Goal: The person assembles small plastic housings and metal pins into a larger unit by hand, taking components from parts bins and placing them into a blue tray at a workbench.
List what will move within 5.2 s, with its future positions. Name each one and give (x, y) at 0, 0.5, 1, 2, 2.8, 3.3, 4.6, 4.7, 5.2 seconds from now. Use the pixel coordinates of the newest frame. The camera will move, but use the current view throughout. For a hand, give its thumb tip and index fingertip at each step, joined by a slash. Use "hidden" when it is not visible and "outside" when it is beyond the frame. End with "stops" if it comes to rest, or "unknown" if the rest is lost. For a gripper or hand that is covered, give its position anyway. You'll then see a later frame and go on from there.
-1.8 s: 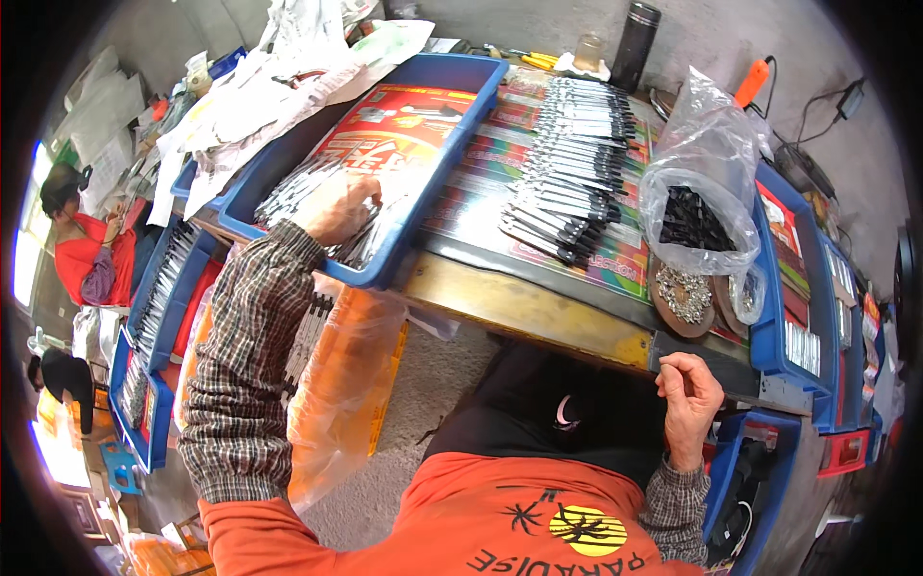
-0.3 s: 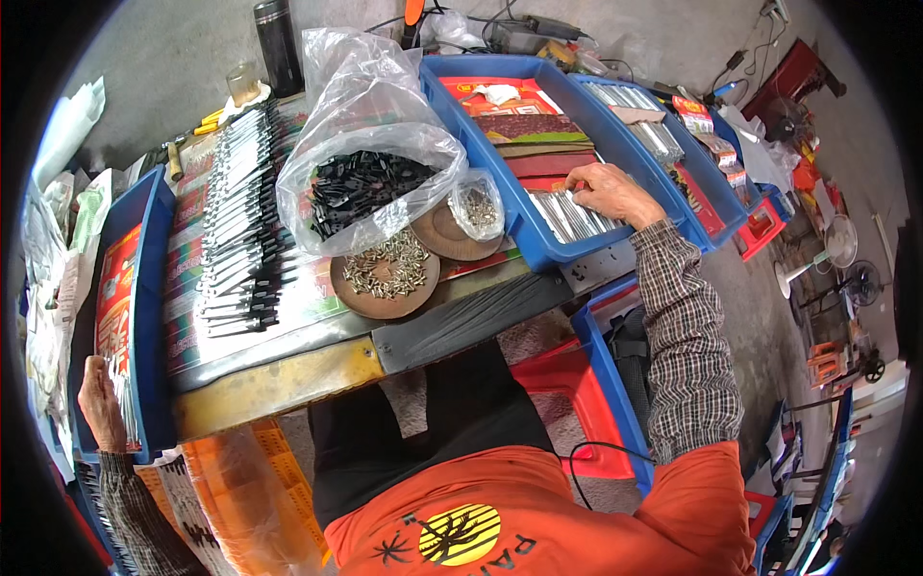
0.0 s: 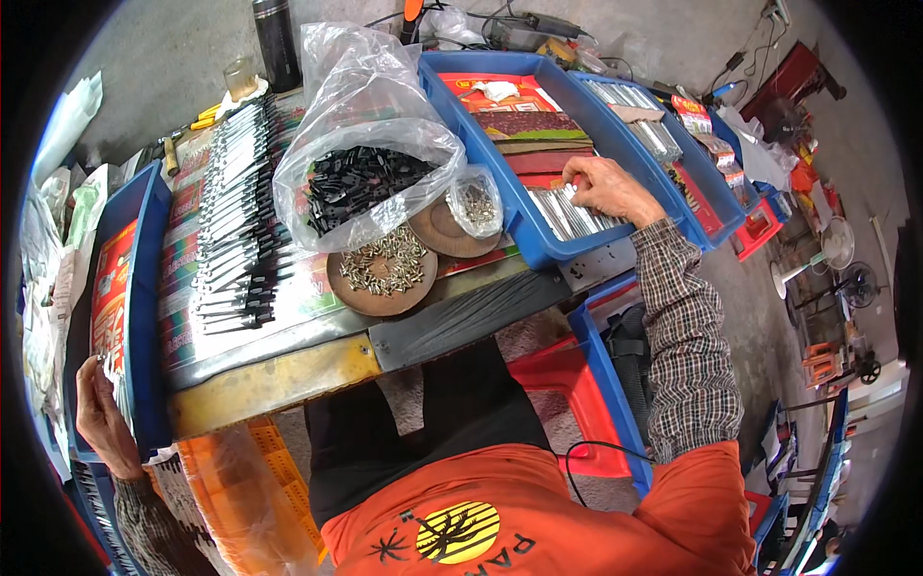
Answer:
slim silver metal leg: (104, 361) (193, 381) (304, 396) (385, 417) (389, 416) (388, 411) (358, 391) (356, 389) (345, 395)
slim silver metal leg: (571, 194) (570, 206) (567, 228) (397, 428) (398, 427) (396, 422) (362, 395) (360, 392) (349, 398)
left hand: (94, 373)/(92, 357) (192, 396)/(193, 385) (307, 412)/(305, 397) (382, 425)/(388, 412) (389, 425)/(392, 420) (389, 418)/(394, 415) (361, 400)/(353, 389) (356, 399)/(348, 389) (345, 407)/(337, 395)
right hand: (577, 197)/(570, 183) (584, 200)/(591, 198) (552, 224)/(557, 224) (389, 440)/(371, 394) (394, 440)/(372, 394) (389, 441)/(371, 387) (363, 239)/(364, 228) (357, 209)/(354, 198) (368, 193)/(361, 181)

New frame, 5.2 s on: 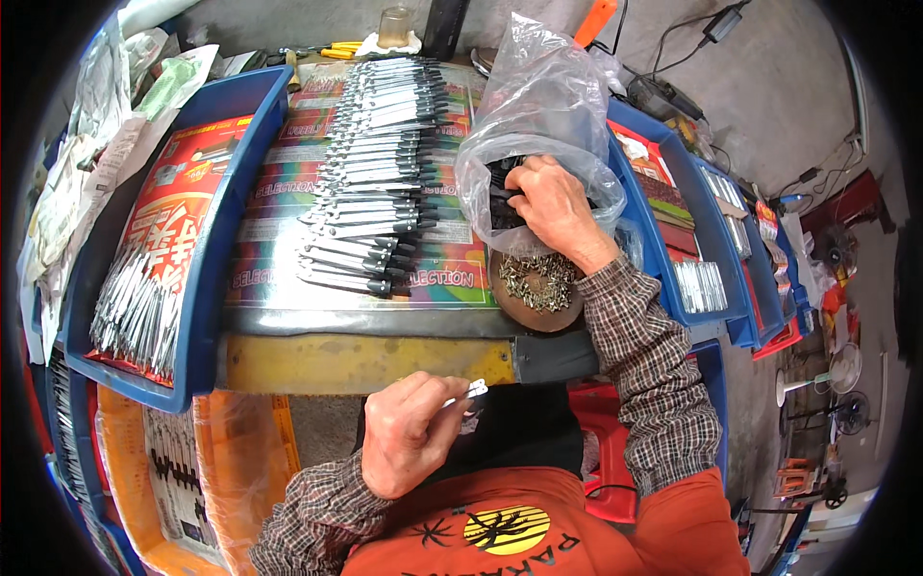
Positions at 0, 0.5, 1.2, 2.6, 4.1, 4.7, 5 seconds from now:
slim silver metal leg: (466, 390) (473, 401) (496, 428) hidden hidden hidden hidden
slim silver metal leg: (469, 395) (475, 406) (500, 430) hidden hidden hidden hidden
small black plastic housing: hidden (535, 294) (527, 411) (508, 446) (511, 441) (481, 408) (478, 407)
left hand: (457, 401)/(460, 389) (465, 412)/(470, 397) (487, 434)/(498, 420) (486, 458)/(491, 447) (482, 452)/(492, 438) (459, 419)/(466, 410) (455, 421)/(461, 408)
right hand: (515, 200)/(512, 185) (542, 305)/(541, 283) (529, 417)/(523, 396) (504, 455)/(504, 437) (508, 448)/(510, 424) (555, 328)/(562, 301) (552, 329)/(559, 302)

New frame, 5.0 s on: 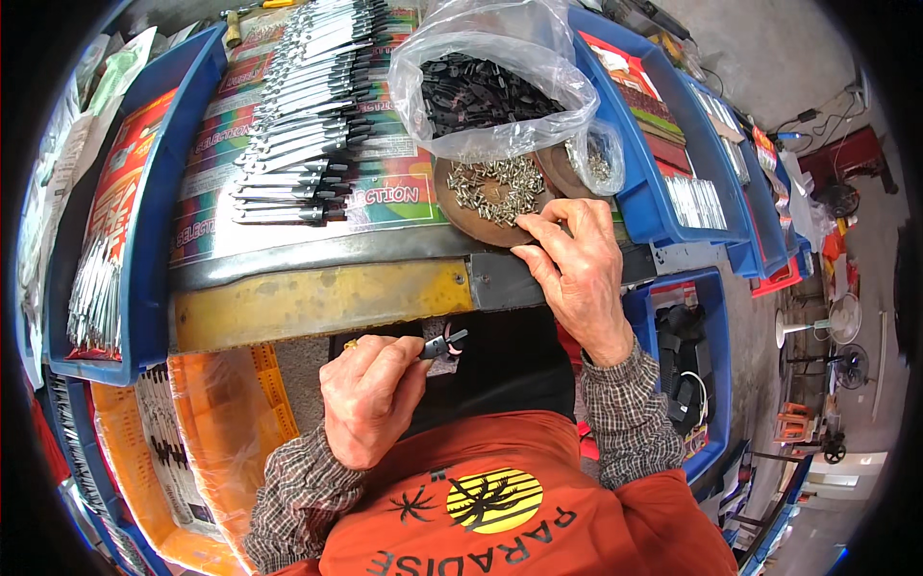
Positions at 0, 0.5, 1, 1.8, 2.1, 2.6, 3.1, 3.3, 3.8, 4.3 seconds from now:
small black plastic housing: (438, 346) (448, 353) (464, 373) hidden hidden (467, 378) (472, 373) (474, 362) (446, 339) (450, 341)
tiny metal pin: hidden (515, 250) (470, 366) hidden hidden hidden hidden hidden hidden hidden
left hand: (415, 363)/(416, 348) (424, 366)/(424, 354) (445, 389)/(446, 373) (437, 386)/(449, 368) (438, 387)/(449, 369) (448, 387)/(455, 369) (450, 385)/(462, 364) (448, 378)/(459, 356) (419, 355)/(423, 340) (426, 364)/(426, 345)
right hand: (521, 249)/(525, 217) (524, 253)/(528, 244) (478, 366)/(483, 354) (481, 392)/(473, 365) (482, 385)/(465, 360) (476, 385)/(474, 363) (474, 363)/(467, 368) (478, 355)/(472, 354) (512, 252)/(514, 220) (521, 243)/(526, 234)

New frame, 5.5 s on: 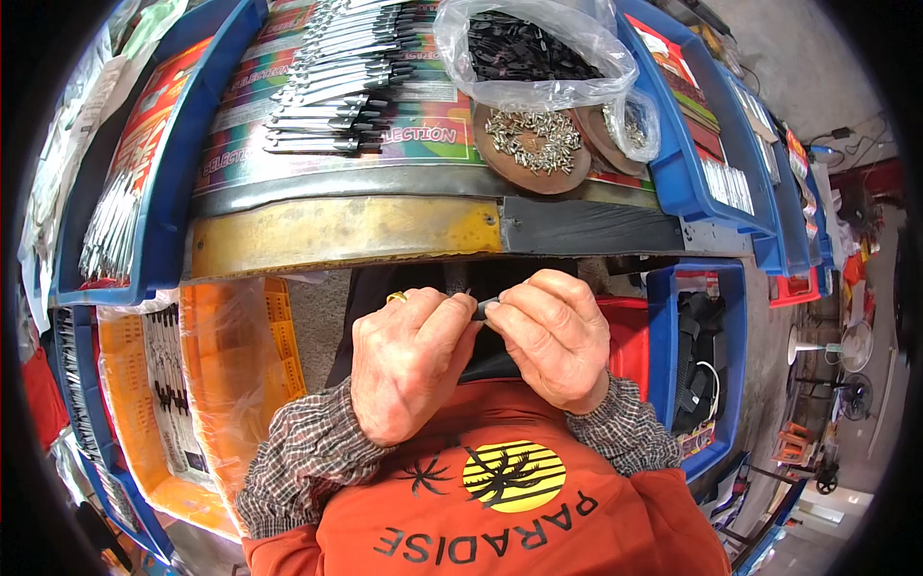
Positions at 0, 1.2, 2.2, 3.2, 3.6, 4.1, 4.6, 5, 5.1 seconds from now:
small black plastic housing: (485, 308) hidden (374, 135) hidden hidden hidden hidden hidden hidden
left hand: (465, 329)/(470, 306) (462, 324)/(474, 300) (357, 145)/(360, 122) (382, 14)/(393, 6) (380, 12)/(394, 0) (277, 121)/(290, 107) (128, 197)/(129, 193) (136, 195)/(137, 193) (136, 197)/(137, 195)
right hand: (503, 328)/(498, 302) (485, 292)/(478, 307) (526, 245)/(526, 236) (522, 257)/(526, 242) (522, 258)/(526, 244) (543, 241)/(540, 235) (541, 234)/(536, 232) (543, 239)/(540, 239) (546, 243)/(543, 242)

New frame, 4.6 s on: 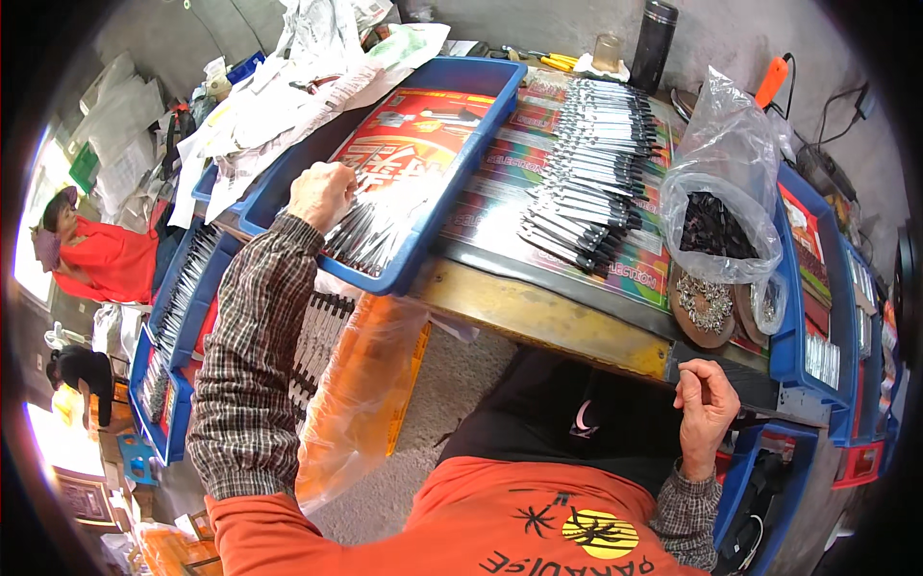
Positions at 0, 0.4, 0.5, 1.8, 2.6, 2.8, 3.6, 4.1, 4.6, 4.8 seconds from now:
slim silver metal leg: hidden hidden hidden hidden (504, 280) (529, 302) (633, 417) (636, 412) stops
slim silver metal leg: hidden hidden hidden hidden hidden (811, 335) (660, 423) (643, 422) stops
left hand: (348, 191)/(350, 188) (354, 193)/(355, 192) (353, 194)/(354, 193) (329, 160)/(328, 156) (490, 290)/(498, 277) (518, 315)/(526, 302) (639, 412)/(646, 402) (634, 414)/(637, 410) (638, 412)/(646, 409) (639, 413)/(646, 410)
right hand: (682, 372)/(680, 369) (683, 376)/(681, 375) (684, 379)/(682, 378) (803, 335)/(801, 323) (800, 350)/(803, 341) (807, 339)/(810, 340) (649, 432)/(659, 393) (634, 426)/(650, 385) stops

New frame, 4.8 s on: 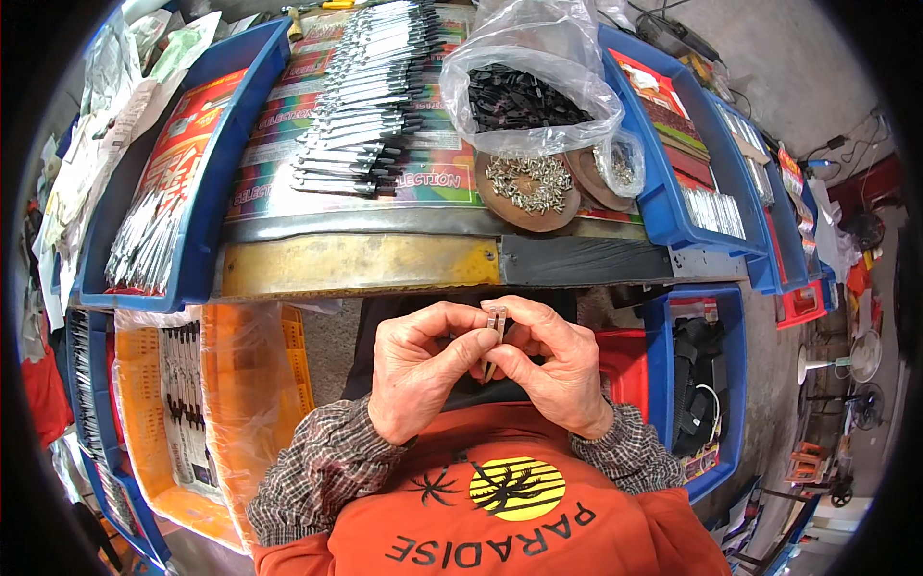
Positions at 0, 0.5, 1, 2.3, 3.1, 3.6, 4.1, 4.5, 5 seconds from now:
slim silver metal leg: (492, 331) (491, 328) (491, 327) (484, 321) (501, 323) (483, 301) (441, 282) (445, 290) (464, 309)
slim silver metal leg: (498, 341) (499, 340) (497, 338) (489, 332) (505, 328) (486, 307) (444, 290) (448, 296) (467, 316)
small black plastic housing: hidden hidden hidden hidden hidden hidden hidden (537, 96) (530, 249)
left hand: (486, 333)/(496, 325) (487, 335)/(495, 324) (491, 333)/(498, 324) (485, 328)/(493, 326) (507, 339)/(506, 317) (475, 317)/(477, 296) (430, 301)/(432, 281) (434, 307)/(438, 287) (451, 325)/(458, 307)
right hand: (488, 351)/(489, 299) (490, 352)/(489, 302) (486, 352)/(483, 292) (482, 349)/(479, 294) (513, 321)/(510, 310) (539, 201)/(540, 189) (526, 111)/(535, 98) (533, 104)/(541, 93) (540, 256)/(537, 230)

